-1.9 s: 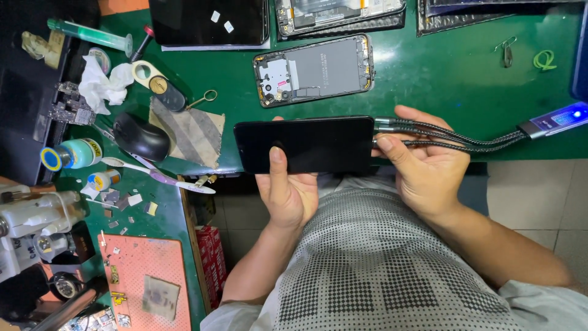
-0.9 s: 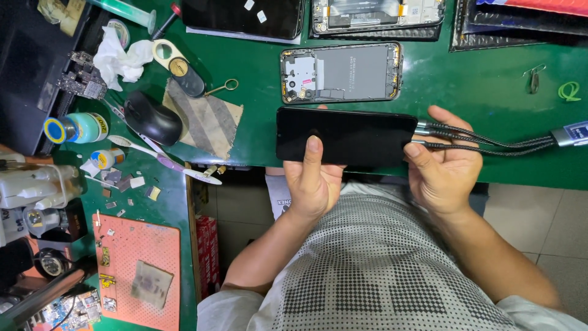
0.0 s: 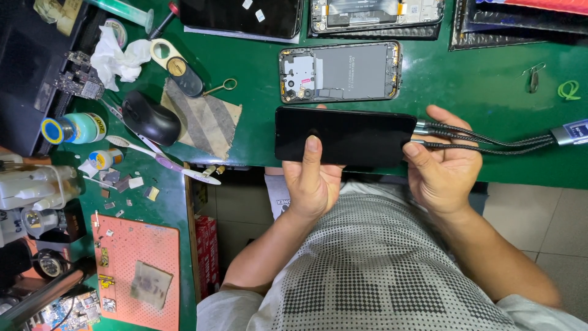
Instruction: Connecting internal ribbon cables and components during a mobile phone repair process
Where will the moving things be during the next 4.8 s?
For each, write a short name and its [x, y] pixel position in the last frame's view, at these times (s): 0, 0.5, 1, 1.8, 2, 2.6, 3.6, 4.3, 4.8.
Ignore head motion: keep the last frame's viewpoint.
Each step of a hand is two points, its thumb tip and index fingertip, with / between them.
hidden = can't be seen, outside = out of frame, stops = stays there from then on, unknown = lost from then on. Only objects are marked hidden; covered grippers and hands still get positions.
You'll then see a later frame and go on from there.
black smartphone with open back: [345, 138] [349, 138] [376, 147] [375, 144] [377, 142] [375, 141] [380, 143] [381, 140] [380, 137]
multi-head charging cable with USB meter: [505, 148] [507, 148] [546, 144] [547, 137] [545, 131] [545, 132] [545, 133] [542, 122] [517, 149]
left hand: [313, 140]/[305, 112] [317, 141]/[307, 111] [342, 152]/[339, 133] [343, 143]/[340, 128] [344, 139]/[340, 125] [342, 134]/[338, 125] [345, 141]/[342, 126] [349, 149]/[346, 137] [351, 142]/[347, 130]
right hand: [408, 145]/[433, 109] [406, 148]/[438, 107] [439, 147]/[487, 99] [439, 141]/[476, 97] [437, 137]/[478, 92] [438, 137]/[478, 93] [482, 128]/[481, 92] [462, 150]/[455, 130] [457, 159]/[453, 135]

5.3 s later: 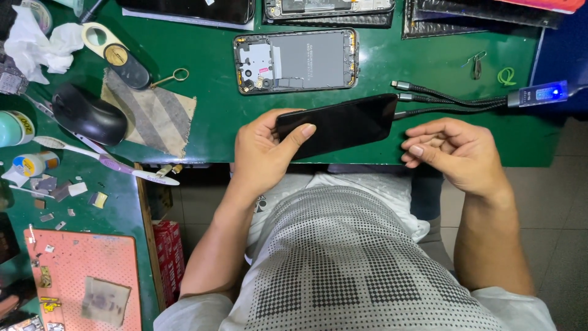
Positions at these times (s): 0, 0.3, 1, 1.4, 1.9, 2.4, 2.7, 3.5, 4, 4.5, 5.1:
black smartphone with open back: [337, 126] [343, 131] [337, 138] [337, 139] [342, 144] [346, 143] [348, 140] [342, 154] stops
left hand: [311, 128]/[305, 115] [315, 139]/[311, 124] [312, 143]/[311, 135] [313, 143]/[311, 136] [314, 145]/[312, 141] [315, 153]/[312, 146] [316, 154]/[313, 145] [313, 152]/[305, 142] stops
right hand: [413, 151]/[410, 135] [411, 158]/[410, 146] [354, 133]/[352, 133] [348, 133]/[358, 140] [353, 132]/[372, 147] [345, 126]/[353, 124] [347, 125]/[356, 124] [345, 142]/[351, 146] [349, 143]/[354, 152] [349, 142]/[354, 150] [349, 144]/[357, 154]

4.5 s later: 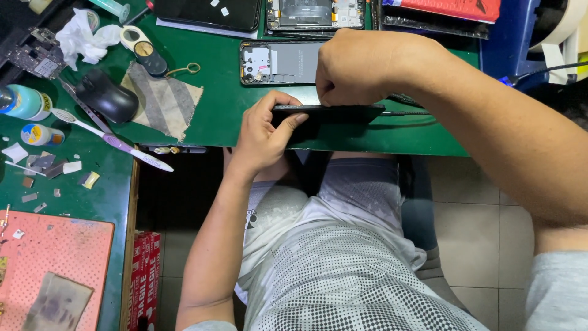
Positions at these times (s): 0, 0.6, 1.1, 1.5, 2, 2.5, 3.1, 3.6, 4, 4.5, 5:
left hand: [302, 114]/[295, 109] [302, 115]/[295, 109] [302, 116]/[295, 109] [302, 115]/[295, 110] [302, 115]/[295, 108] [302, 115]/[295, 108] [303, 115]/[294, 108] [303, 115]/[295, 108] [303, 115]/[296, 110] [303, 114]/[296, 108] [292, 107]/[286, 79]
right hand: [331, 95]/[337, 109] [331, 95]/[339, 110] [331, 95]/[335, 109] [331, 96]/[335, 108] [331, 95]/[335, 109] [331, 95]/[337, 108] [330, 95]/[336, 109] [332, 95]/[337, 108] [331, 95]/[337, 108] [335, 92]/[342, 104] [395, 111]/[396, 90]

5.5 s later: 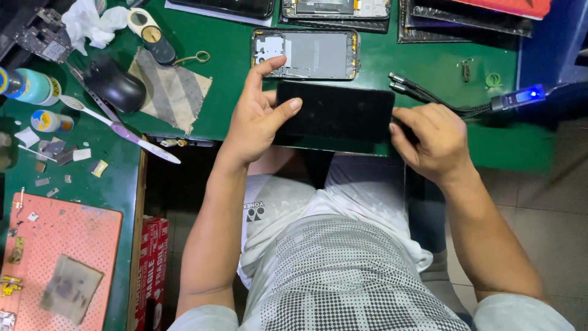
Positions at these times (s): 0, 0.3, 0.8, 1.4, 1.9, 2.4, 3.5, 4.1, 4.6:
black smartphone with open back: [335, 111] [333, 117] [332, 123] [332, 173] [292, 170] [294, 172] [315, 168] [319, 114] [311, 113]
multi-head charging cable with USB meter: [469, 111] [467, 93] [486, 81] [479, 102] [479, 102] [479, 102] [479, 102] [490, 115] hidden
left hand: [299, 102]/[285, 62] [291, 98]/[279, 60] [292, 98]/[290, 67] [301, 152]/[284, 101] [236, 152]/[329, 140] [244, 165]/[325, 147] [313, 171]/[314, 127] [322, 140]/[329, 79] [314, 146]/[310, 103]
right hand: [392, 123]/[395, 114] [398, 126]/[411, 122] [419, 105]/[431, 92] [358, 213]/[358, 202] [290, 259]/[313, 224] [278, 244]/[322, 219] [360, 160]/[369, 133] [424, 149]/[440, 126] [479, 196]/[492, 207]

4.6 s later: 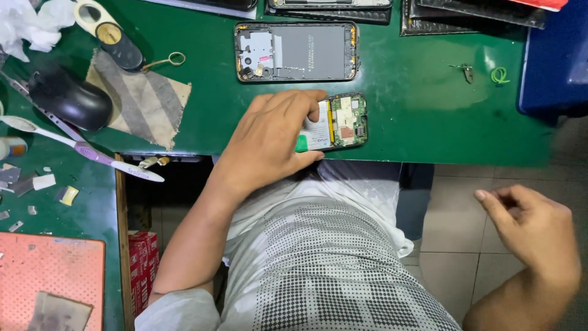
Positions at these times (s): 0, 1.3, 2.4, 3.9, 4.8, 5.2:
small phone camera module: hidden [262, 69] [315, 76] [328, 85] [329, 87] [334, 89]
left hand: [318, 163]/[314, 118] [265, 68]/[257, 65] [309, 77]/[313, 67] [271, 106]/[268, 92] [281, 105]/[279, 98] [282, 80]/[269, 92]
right hand: [482, 197]/[494, 206] [395, 103]/[402, 123] [323, 82]/[324, 64] [334, 88]/[332, 80] [333, 89]/[332, 85] [339, 95]/[338, 87]

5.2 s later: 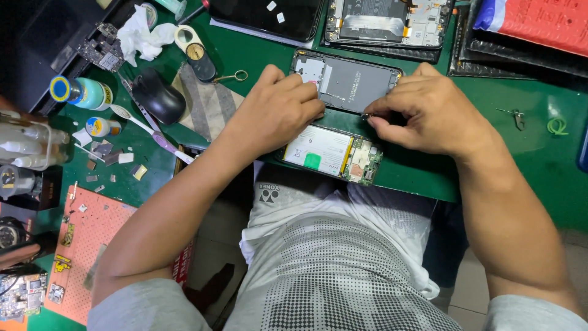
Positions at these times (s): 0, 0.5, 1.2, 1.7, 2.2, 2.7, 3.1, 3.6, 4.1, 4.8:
black smartphone with open back: [329, 154] [329, 154] [329, 154] [329, 154] [329, 154] [329, 154] [329, 154] [329, 154] [331, 154] [345, 242]
small phone camera module: [366, 116] [376, 105] [373, 121] [376, 116] [384, 103] [385, 103] [384, 101] [386, 98] [388, 87] [404, 223]
left hand: [319, 102]/[307, 112] [331, 92]/[322, 96] [328, 110]/[321, 108] [333, 86]/[327, 91] [335, 109]/[324, 108] [342, 96]/[337, 95] [342, 106]/[327, 107] [336, 80]/[338, 89] [327, 183]/[341, 124] [341, 239]/[343, 210]
right hand: [369, 122]/[369, 114] [379, 109]/[379, 105] [378, 129]/[375, 122] [380, 123]/[377, 115] [384, 110]/[384, 102] [386, 109]/[384, 101] [385, 107]/[385, 98] [387, 103]/[387, 95] [390, 89]/[392, 84] [402, 222]/[410, 214]

